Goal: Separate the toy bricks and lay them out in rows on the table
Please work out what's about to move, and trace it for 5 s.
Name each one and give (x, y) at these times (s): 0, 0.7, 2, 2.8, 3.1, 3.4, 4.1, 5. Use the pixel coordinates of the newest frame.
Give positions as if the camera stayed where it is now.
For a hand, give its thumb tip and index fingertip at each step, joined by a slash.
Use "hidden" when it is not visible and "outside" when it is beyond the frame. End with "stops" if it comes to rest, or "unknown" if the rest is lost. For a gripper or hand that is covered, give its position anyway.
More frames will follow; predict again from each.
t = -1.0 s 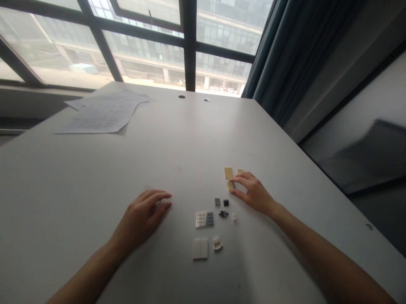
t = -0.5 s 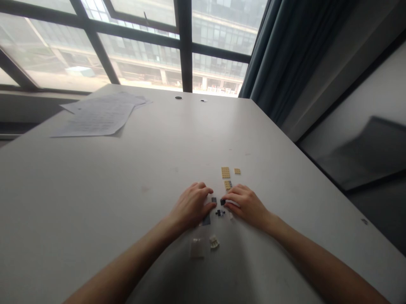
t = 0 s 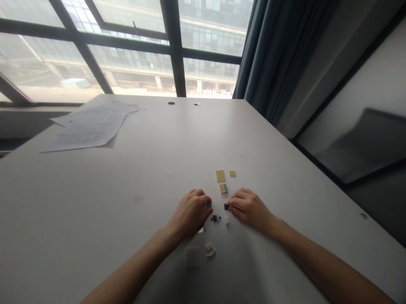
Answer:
small grey brick: (209, 205) hidden (236, 187) stops
black square brick: (226, 206) (245, 186) stops
white studded plate: (200, 230) (200, 230) (200, 230) (195, 227) (194, 225) (214, 203) (226, 203) (223, 205)
grey studded plate: (202, 227) (202, 227) (202, 227) (202, 226) (203, 224) (231, 198) (232, 202) (231, 203)
left hand: (210, 209)/(212, 206) (241, 189)/(240, 188) (198, 235)/(201, 218) (195, 232)/(198, 225) (194, 228)/(196, 223) (216, 209)/(216, 202) (226, 209)/(227, 205) (214, 224)/(214, 218)
right hand: (230, 207)/(228, 207) (249, 186)/(245, 186) (231, 214)/(226, 210) (203, 232)/(202, 222) (204, 229)/(203, 220) (233, 203)/(231, 196) (234, 208)/(230, 200) (224, 224)/(220, 215)

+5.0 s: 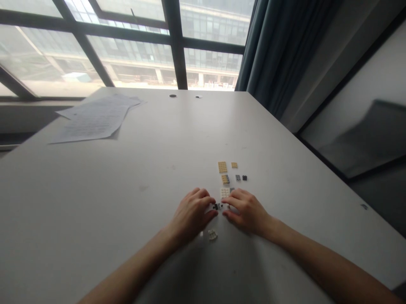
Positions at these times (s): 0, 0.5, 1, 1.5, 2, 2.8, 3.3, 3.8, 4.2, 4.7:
black cross-shaped piece: (218, 206) (219, 206) (221, 204) (232, 198) (242, 192) stops
tiny white brick: (229, 209) (229, 209) (230, 208) hidden hidden (250, 194) stops
smooth white square tile: (196, 241) (196, 241) (196, 241) (196, 241) (196, 241) (232, 214) stops
white clip piece: (213, 235) (213, 235) (213, 235) (213, 235) (213, 235) (248, 206) stops
left hand: (216, 211)/(216, 205) (219, 210)/(220, 207) (223, 206)/(223, 205) (246, 192)/(242, 192) (212, 213)/(213, 199) (236, 246)/(235, 224) (197, 227)/(198, 206) outside/(39, 266) outside/(164, 244) outside/(164, 244)
right hand: (225, 211)/(222, 203) (229, 213)/(225, 208) (232, 210)/(228, 206) (251, 193)/(247, 189) (247, 205)/(242, 197) (254, 216)/(246, 209) (262, 211)/(258, 202) (261, 248)/(247, 185) outside/(185, 241) outside/(185, 243)

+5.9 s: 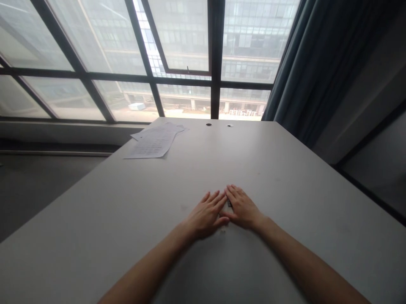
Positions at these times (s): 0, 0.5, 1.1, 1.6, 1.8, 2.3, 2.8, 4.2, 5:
grey studded plate: (223, 224) (176, 218) (167, 214) (165, 212) (165, 211) (163, 209) hidden (163, 206) (193, 202)
smooth white square tile: hidden (177, 231) (174, 226) (172, 222) (172, 218) (172, 208) (172, 207) (172, 207) (197, 207)
left hand: (229, 222)/(229, 197) (174, 252)/(170, 218) (167, 223)/(168, 204) (172, 231)/(168, 204) (175, 223)/(170, 198) (175, 213)/(166, 194) (171, 209)/(167, 194) (186, 264)/(190, 234) (220, 214)/(225, 190)
right hand: (220, 215)/(224, 190) (178, 262)/(187, 212) (160, 236)/(168, 199) (171, 254)/(181, 213) (165, 245)/(172, 208) (174, 227)/(180, 201) (190, 214)/(187, 206) (259, 299)/(248, 279) (213, 222)/(217, 189)

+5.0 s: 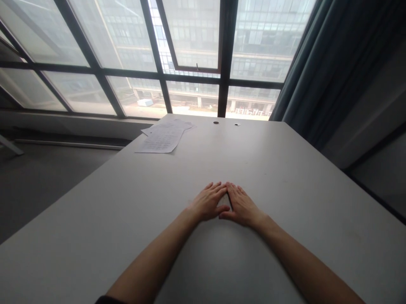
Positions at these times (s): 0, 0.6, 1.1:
grey studded plate: (201, 196) (218, 195) (221, 194)
smooth white square tile: (204, 201) (220, 203) (223, 201)
left hand: (227, 209)/(231, 187) (213, 203)/(216, 190) (209, 203)/(206, 192)
right hand: (219, 217)/(224, 185) (222, 205)/(225, 186) (229, 201)/(230, 185)

